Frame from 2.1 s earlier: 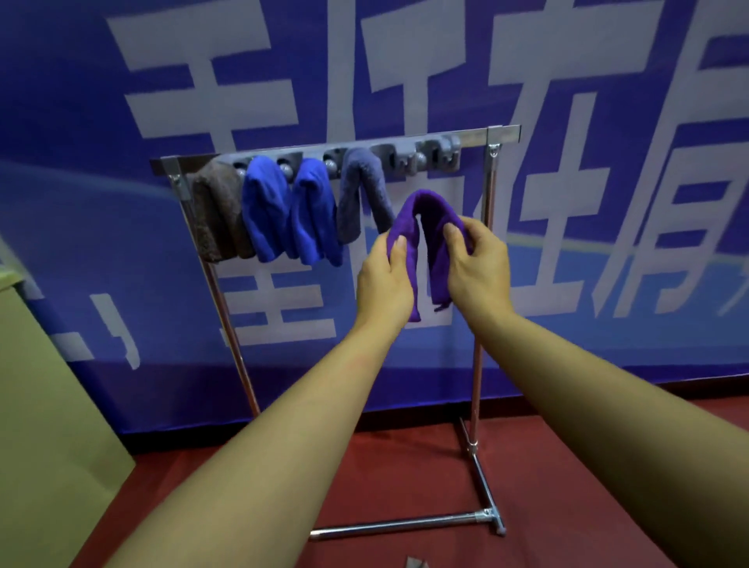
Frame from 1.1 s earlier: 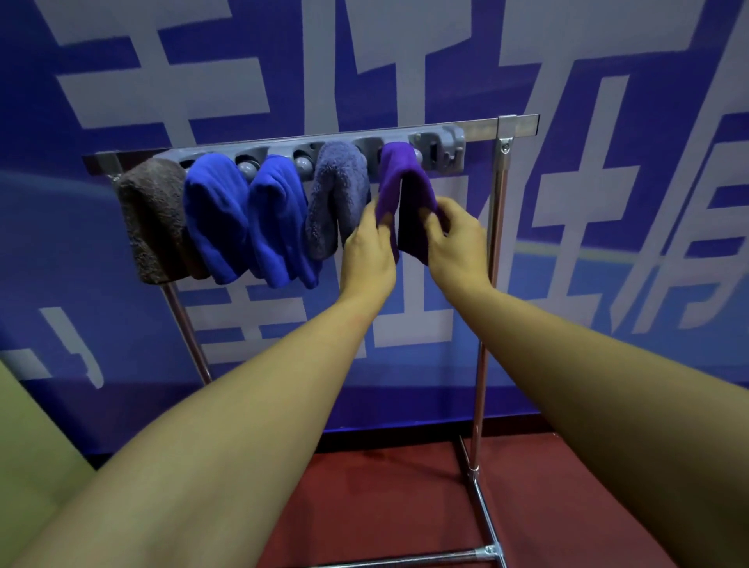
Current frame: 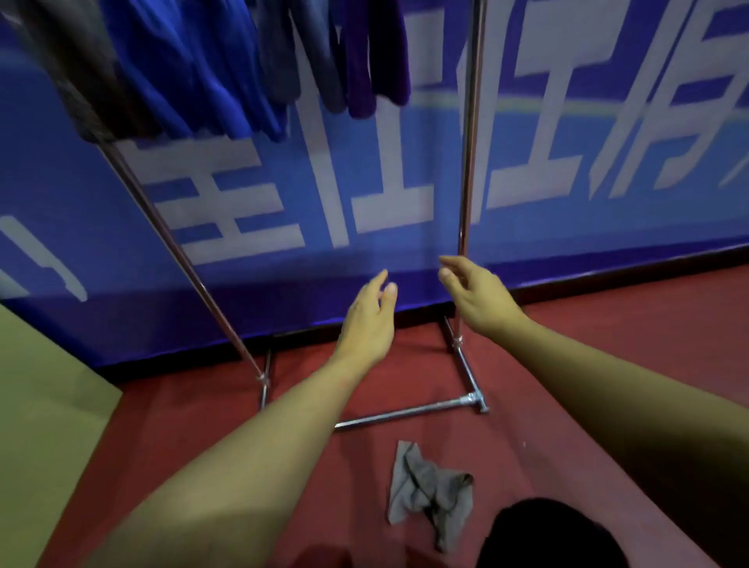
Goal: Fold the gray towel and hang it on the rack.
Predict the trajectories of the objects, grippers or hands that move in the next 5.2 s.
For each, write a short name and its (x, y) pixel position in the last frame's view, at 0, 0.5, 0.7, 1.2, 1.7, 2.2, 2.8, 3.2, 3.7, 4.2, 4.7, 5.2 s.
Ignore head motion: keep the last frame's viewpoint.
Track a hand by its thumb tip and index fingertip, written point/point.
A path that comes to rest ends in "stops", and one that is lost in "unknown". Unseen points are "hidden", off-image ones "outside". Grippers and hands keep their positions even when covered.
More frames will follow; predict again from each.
gray towel: (431, 492) (431, 492) (412, 452) (405, 447) (334, 388) (195, 456) (215, 474) (179, 412) (176, 416) (198, 416) (222, 414) (222, 396)
left hand: (391, 286)/(383, 271) (396, 431)/(392, 424) (391, 447)/(387, 444) (381, 446)/(378, 444) (346, 396)/(345, 391) (324, 435)/(306, 347) (294, 357)/(307, 362) (258, 320)/(292, 321) (225, 317)/(266, 322) (233, 352)/(246, 341) (216, 343)/(227, 348) (216, 342)/(216, 326)
right hand: (441, 273)/(440, 263) (447, 459)/(447, 445) (438, 493)/(442, 472) (435, 467)/(440, 468) (375, 360)/(375, 365) (336, 311)/(320, 315) (356, 362)/(355, 360) (320, 392)/(349, 372) (319, 356)/(316, 350) (357, 338)/(339, 332) (373, 335)/(379, 336) (399, 302)/(394, 296)

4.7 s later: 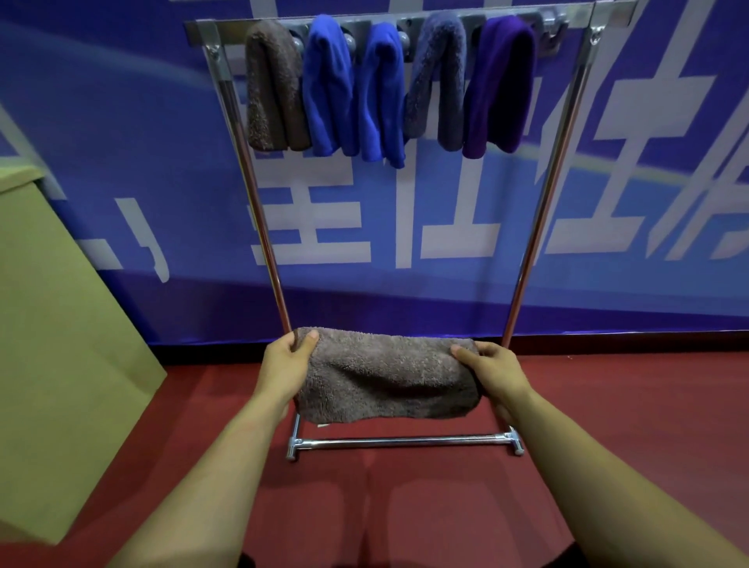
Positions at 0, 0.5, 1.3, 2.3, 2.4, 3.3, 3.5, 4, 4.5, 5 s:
gray towel: (389, 375) (397, 358) (395, 347) (397, 350) (395, 352) (399, 365) (399, 364) (400, 375) (352, 408) (377, 407)
left hand: (317, 332)/(323, 338) (317, 331)/(319, 317) (305, 312)/(300, 304) (331, 334)/(312, 300) (327, 333)/(306, 299) (347, 360)/(335, 336) (345, 360)/(336, 350) (342, 345)/(334, 346) (383, 375)/(365, 359) (373, 349)/(364, 340)
right hand: (451, 349)/(453, 351) (482, 322)/(478, 316) (493, 305)/(491, 305) (462, 339)/(477, 302) (463, 339)/(482, 302) (453, 357)/(465, 335) (456, 356)/(465, 349) (458, 369)/(468, 372) (434, 388)/(437, 375) (400, 440)/(397, 414)

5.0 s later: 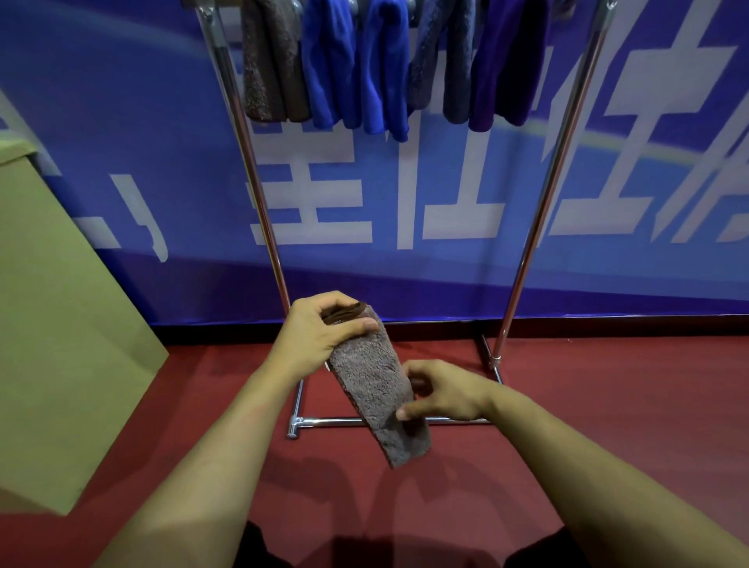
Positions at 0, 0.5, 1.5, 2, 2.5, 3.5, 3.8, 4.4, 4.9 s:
gray towel: (378, 384) (370, 376) (400, 358) (405, 356) (392, 346) (406, 317) (444, 272) (601, 55) outside
left hand: (374, 327)/(365, 317) (337, 321)/(331, 337) (407, 324)/(404, 318) (409, 323)/(408, 319) (391, 312)/(389, 310) (406, 327)/(413, 321) (417, 288)/(422, 272) (569, 57)/(565, 64) outside
right hand: (400, 416)/(397, 392) (392, 374)/(378, 333) (402, 319)/(406, 297) (420, 303)/(425, 293) (402, 334)/(398, 333) (407, 326)/(406, 313) (463, 286)/(456, 275) (641, 51)/(617, 71) outside

